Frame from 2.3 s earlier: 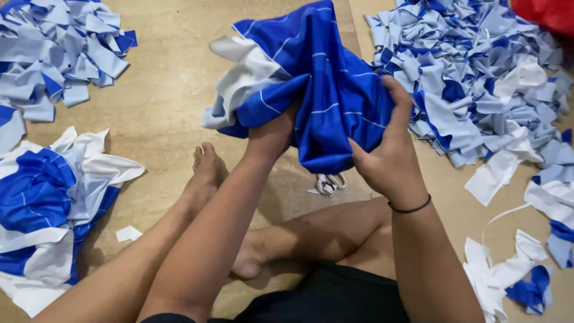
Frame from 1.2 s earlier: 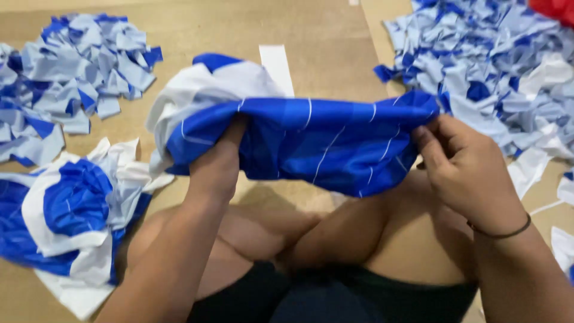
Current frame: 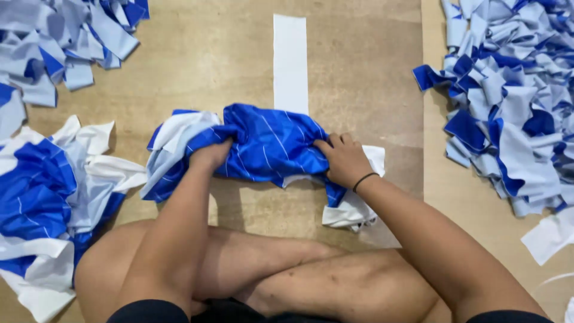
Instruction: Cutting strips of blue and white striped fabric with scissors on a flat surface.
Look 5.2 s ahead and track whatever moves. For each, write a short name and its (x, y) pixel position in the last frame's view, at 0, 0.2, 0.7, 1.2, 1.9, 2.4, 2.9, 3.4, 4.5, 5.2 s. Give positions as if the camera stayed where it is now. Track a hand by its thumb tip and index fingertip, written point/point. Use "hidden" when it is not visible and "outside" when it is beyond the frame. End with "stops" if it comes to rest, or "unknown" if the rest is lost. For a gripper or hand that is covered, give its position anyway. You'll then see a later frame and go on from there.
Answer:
blue and white striped fabric: (260, 148) (264, 151) (257, 146) (245, 146) (274, 145) (265, 145) (290, 166) (270, 195) (261, 221) (335, 252)
long white fabric strip: (291, 65) (291, 65) (291, 65) (258, 66) outside outside stops
left hand: (230, 131)/(216, 120) (239, 136)/(218, 136) (293, 180)/(291, 145) (287, 183)/(288, 145) (301, 180)/(298, 143) (276, 154)/(285, 140) (186, 146)/(185, 123) (247, 203)/(276, 188) (211, 283)/(227, 229) (71, 307)/(130, 234)
right hand: (329, 168)/(315, 142) (330, 171)/(316, 145) (323, 128)/(319, 116) (306, 91)/(310, 90) outside (345, 173)/(351, 145) (517, 175)/(512, 159) (355, 218)/(347, 204) (352, 248)/(339, 225) outside

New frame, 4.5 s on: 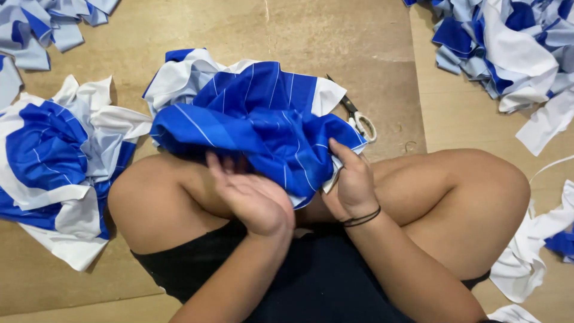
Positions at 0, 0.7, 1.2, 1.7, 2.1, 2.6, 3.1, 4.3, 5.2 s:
blue and white striped fabric: (251, 126) (293, 64) (234, 36) (199, 20) (221, 39) (218, 53) (215, 44) (237, 59) (242, 76)
left hand: (214, 174)/(224, 142) (106, 109)/(141, 61) unknown
right hand: (333, 142)/(320, 127) outside/(521, 23) unknown

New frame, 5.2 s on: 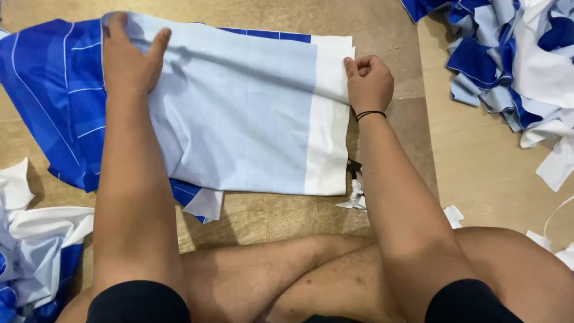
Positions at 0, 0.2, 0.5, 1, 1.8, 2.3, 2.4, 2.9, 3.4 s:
blue and white striped fabric: (202, 112) (202, 116) (205, 108) (208, 113) (210, 113) (200, 112) (199, 109) (202, 130) (216, 147)
left hand: (167, 35)/(126, 17) (184, 59)/(136, 24) (181, 63)/(133, 25) (188, 72)/(141, 32) (186, 87)/(137, 42) (180, 57)/(147, 34) (202, 36)/(176, 25) (238, 168)/(205, 198) (233, 191)/(236, 195)
right hand: (348, 61)/(356, 71) (351, 56)/(359, 66) (348, 55)/(359, 67) (345, 62)/(357, 73) (347, 61)/(357, 73) (348, 55)/(357, 65) (350, 52)/(358, 62) (314, 156)/(319, 173) (345, 203)/(343, 216)

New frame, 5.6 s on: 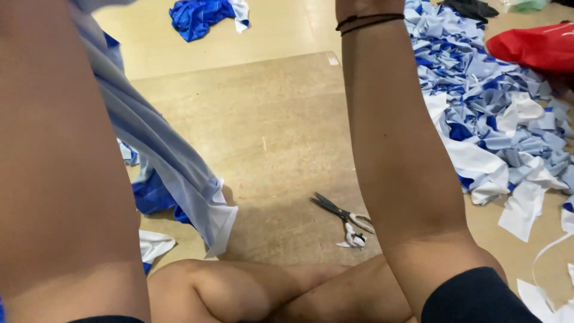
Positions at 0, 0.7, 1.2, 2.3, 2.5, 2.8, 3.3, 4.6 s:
blue and white striped fabric: (166, 153) (206, 151) (205, 156) (204, 161) (205, 162) (204, 163) (204, 171) (208, 163)
white-handled scissors: (347, 218) (347, 218) (347, 218) (347, 218) (347, 218) (347, 218) (347, 218) (324, 209)
left hand: outside (187, 192)/(188, 197) (186, 201)/(186, 204) (183, 208)/(193, 212) (182, 211)/(190, 214) (184, 212)/(182, 219) (184, 204)/(160, 216) (281, 202)/(272, 188)
right hand: outside (312, 164)/(312, 169) (309, 173)/(311, 176) (311, 180)/(313, 180) (311, 180)/(312, 181) (310, 179)/(313, 181) (307, 179)/(326, 175) (320, 227)/(328, 204)

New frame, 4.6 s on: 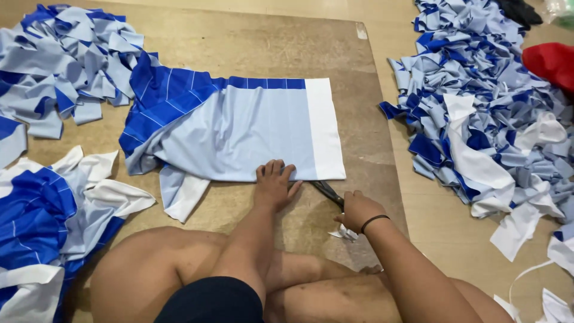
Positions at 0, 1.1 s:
right hand: (335, 218)/(348, 197) (361, 226)/(364, 219)

